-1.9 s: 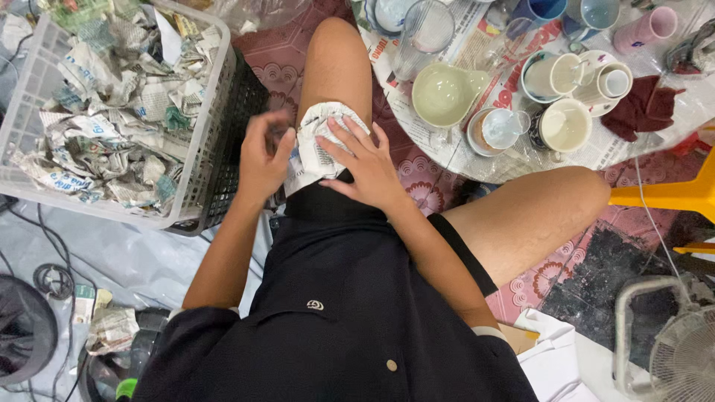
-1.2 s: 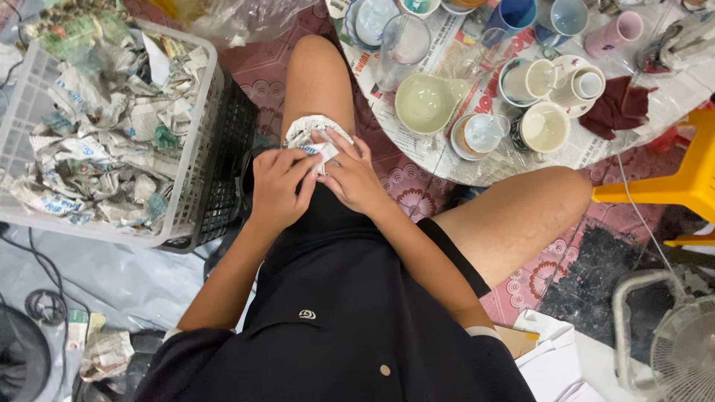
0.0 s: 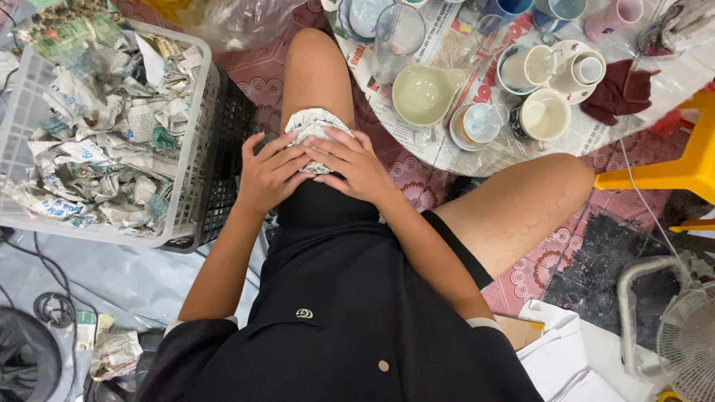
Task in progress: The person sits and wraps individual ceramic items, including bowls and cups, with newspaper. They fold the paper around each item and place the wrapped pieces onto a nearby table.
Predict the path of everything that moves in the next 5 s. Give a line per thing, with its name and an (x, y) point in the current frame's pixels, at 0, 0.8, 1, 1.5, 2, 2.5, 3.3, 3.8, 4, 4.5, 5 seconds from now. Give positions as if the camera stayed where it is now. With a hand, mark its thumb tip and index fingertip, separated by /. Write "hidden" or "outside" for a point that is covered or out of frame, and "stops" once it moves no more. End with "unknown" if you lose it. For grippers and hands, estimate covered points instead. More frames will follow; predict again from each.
newspaper-wrapped ceramic dish: (316, 137) (489, 123) (634, 68) outside outside outside hidden hidden hidden hidden hidden
left hand: (309, 173)/(307, 158) (459, 138)/(474, 101) (558, 141)/(602, 101) (572, 146)/(617, 125) (561, 121)/(606, 98) (530, 111)/(569, 78) (252, 152)/(238, 122) (208, 176)/(196, 156) (132, 160)/(122, 147) (84, 209)/(81, 201) (157, 182)/(140, 195)
right hand: (320, 181)/(309, 151) (495, 150)/(497, 142) (637, 104)/(640, 95) outside outside outside (266, 152)/(245, 119) (236, 199)/(224, 183) (239, 199)/(230, 179) (239, 208)/(222, 191) (235, 200)/(224, 190)

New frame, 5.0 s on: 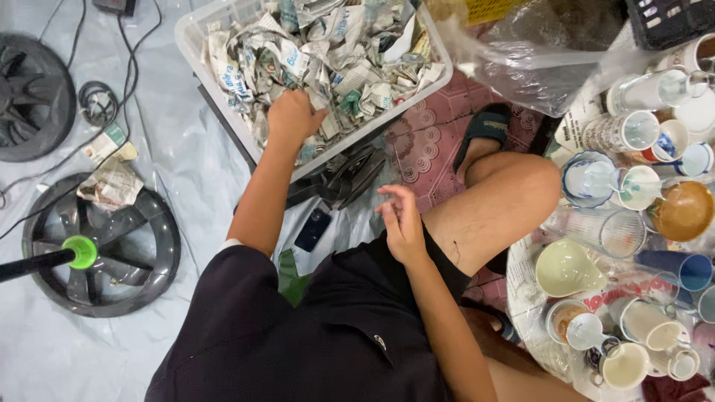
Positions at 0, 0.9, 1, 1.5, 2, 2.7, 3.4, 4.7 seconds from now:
torn newspaper sheet with blue print: (350, 103) (350, 103) (350, 103) (381, 89) (423, 132) (501, 258) (478, 264) (484, 299)
left hand: (327, 113)/(304, 107) (335, 94)/(322, 94) (345, 88)/(340, 89) (382, 92)/(377, 82) (405, 132)/(410, 123) (502, 265)/(502, 250) (502, 256)/(510, 243) (482, 310)/(527, 291)
right hand: (387, 205)/(386, 188) (388, 207)/(377, 202) (390, 206)/(379, 202) (390, 204)/(380, 198) (421, 199)/(427, 173) (499, 270)/(514, 261) (509, 302)/(508, 304) (491, 322)/(485, 313)

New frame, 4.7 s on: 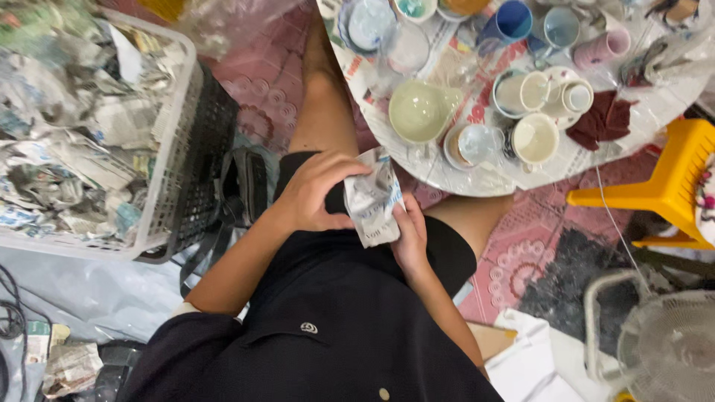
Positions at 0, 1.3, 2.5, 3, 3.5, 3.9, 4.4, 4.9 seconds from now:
torn newspaper sheet with blue print: (373, 198) (332, 205) (398, 197) (355, 191) (331, 159) (332, 160) (340, 160) (324, 156)
left hand: (353, 216)/(359, 172) (380, 217)/(382, 177) (386, 228)/(392, 203) (325, 159)/(329, 151) (311, 153)/(307, 140) (317, 155)/(305, 138) (348, 220)/(358, 190) (349, 204)/(346, 198)
right hand: (398, 207)/(390, 204) (367, 227)/(372, 208) (422, 202)/(412, 199) (429, 184)/(418, 187) (390, 149)/(387, 144) (388, 146)/(393, 125) (383, 137)/(384, 120) (351, 100)/(360, 67)

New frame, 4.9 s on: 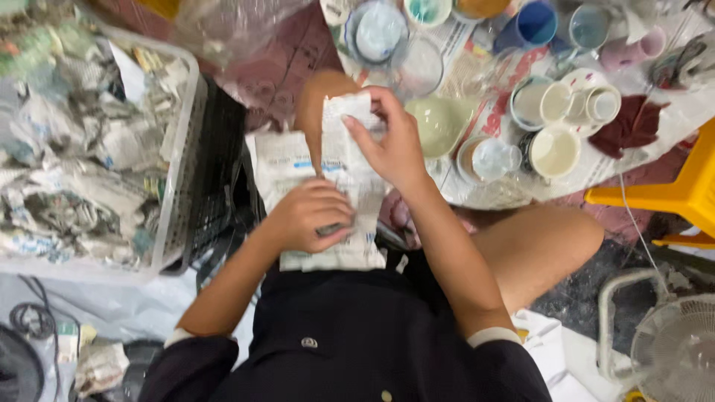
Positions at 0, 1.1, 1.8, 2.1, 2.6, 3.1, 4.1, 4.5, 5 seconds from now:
torn newspaper sheet with blue print: (322, 184) (315, 120) (316, 150) (315, 163) (318, 175) (321, 176) (311, 183) (300, 196) (313, 187)
small white saucer: hidden outside outside (365, 16) (318, 165) (318, 168) hidden hidden hidden
left hand: (349, 232)/(346, 226) (349, 150)/(357, 134) (344, 148)/(353, 132) (346, 167)/(348, 156) (252, 156)/(240, 151) (279, 168)/(294, 158) (316, 201)/(319, 184) (282, 165)/(270, 129) (300, 161)/(301, 147)
right hand: (349, 127)/(358, 92) outside outside outside (329, 140)/(327, 132) (335, 145)/(332, 134) (352, 165)/(331, 155) (323, 208)/(311, 184) (351, 199)/(347, 193)

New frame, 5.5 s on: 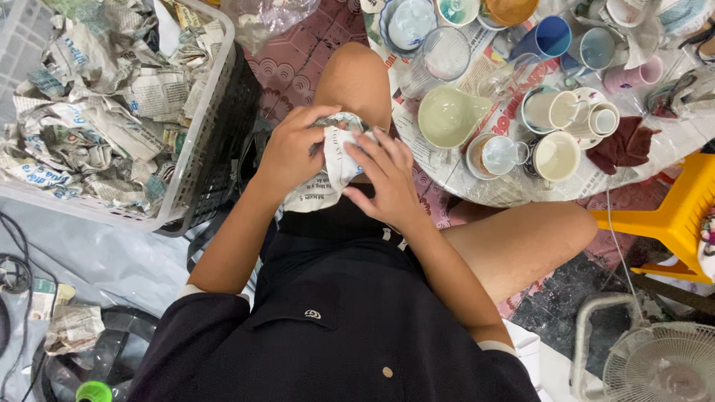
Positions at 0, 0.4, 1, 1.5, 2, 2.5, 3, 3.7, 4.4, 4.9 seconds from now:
torn newspaper sheet with blue print: (330, 160) (325, 161) (333, 143) (331, 145) (337, 139) (342, 142) (356, 148) outside (646, 35) (645, 16)
left hand: (327, 143)/(341, 127) (308, 138)/(324, 115) (324, 165)/(323, 150) (325, 162)/(325, 155) (316, 167)/(335, 142) (321, 153)/(338, 144) (331, 161)/(353, 145) (600, 167)/(637, 150) (562, 161)/(593, 148) (554, 159)/(585, 135)
right hand: (345, 190)/(351, 147) (349, 181)/(341, 141) (342, 165)/(338, 140) (332, 187)/(328, 155) (347, 170)/(338, 149) (362, 165)/(347, 151) (381, 167)/(364, 156) (705, 105)/outside (638, 69)/(638, 47) (658, 69)/(706, 28)

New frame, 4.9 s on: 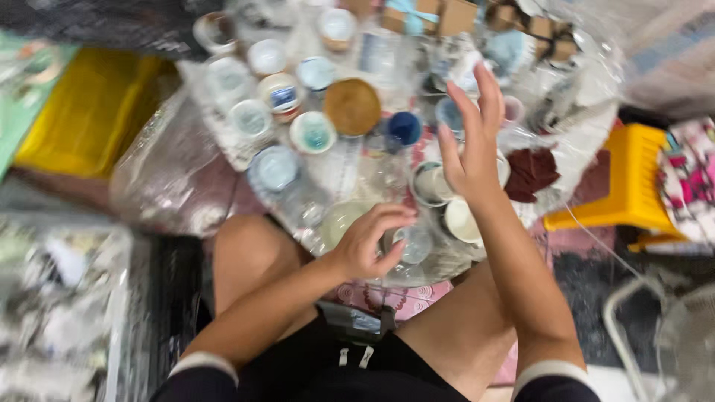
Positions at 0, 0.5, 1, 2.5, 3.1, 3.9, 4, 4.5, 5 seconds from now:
crumpled newspaper wad: hidden hidden (52, 356) (245, 331) (216, 313) hidden hidden hidden hidden
folded newspaper piece: hidden hidden hidden hidden hidden (22, 351) (76, 342) (324, 322) (357, 289)
left hand: (403, 241)/(408, 218) (235, 318)/(233, 302) (125, 346)/(120, 339) (225, 326)/(226, 322) (129, 333)/(160, 340) (30, 338)/(22, 345) (91, 332)/(83, 336) (320, 323)/(311, 311) (355, 306)/(346, 293)
right hand: (445, 128)/(452, 91) (234, 315)/(224, 276) (162, 398)/(145, 381) (246, 341)/(245, 301) (228, 308)/(212, 313) (147, 388)/(125, 373) (152, 387)/(137, 357) (328, 330)/(327, 315) (376, 282)/(381, 277)

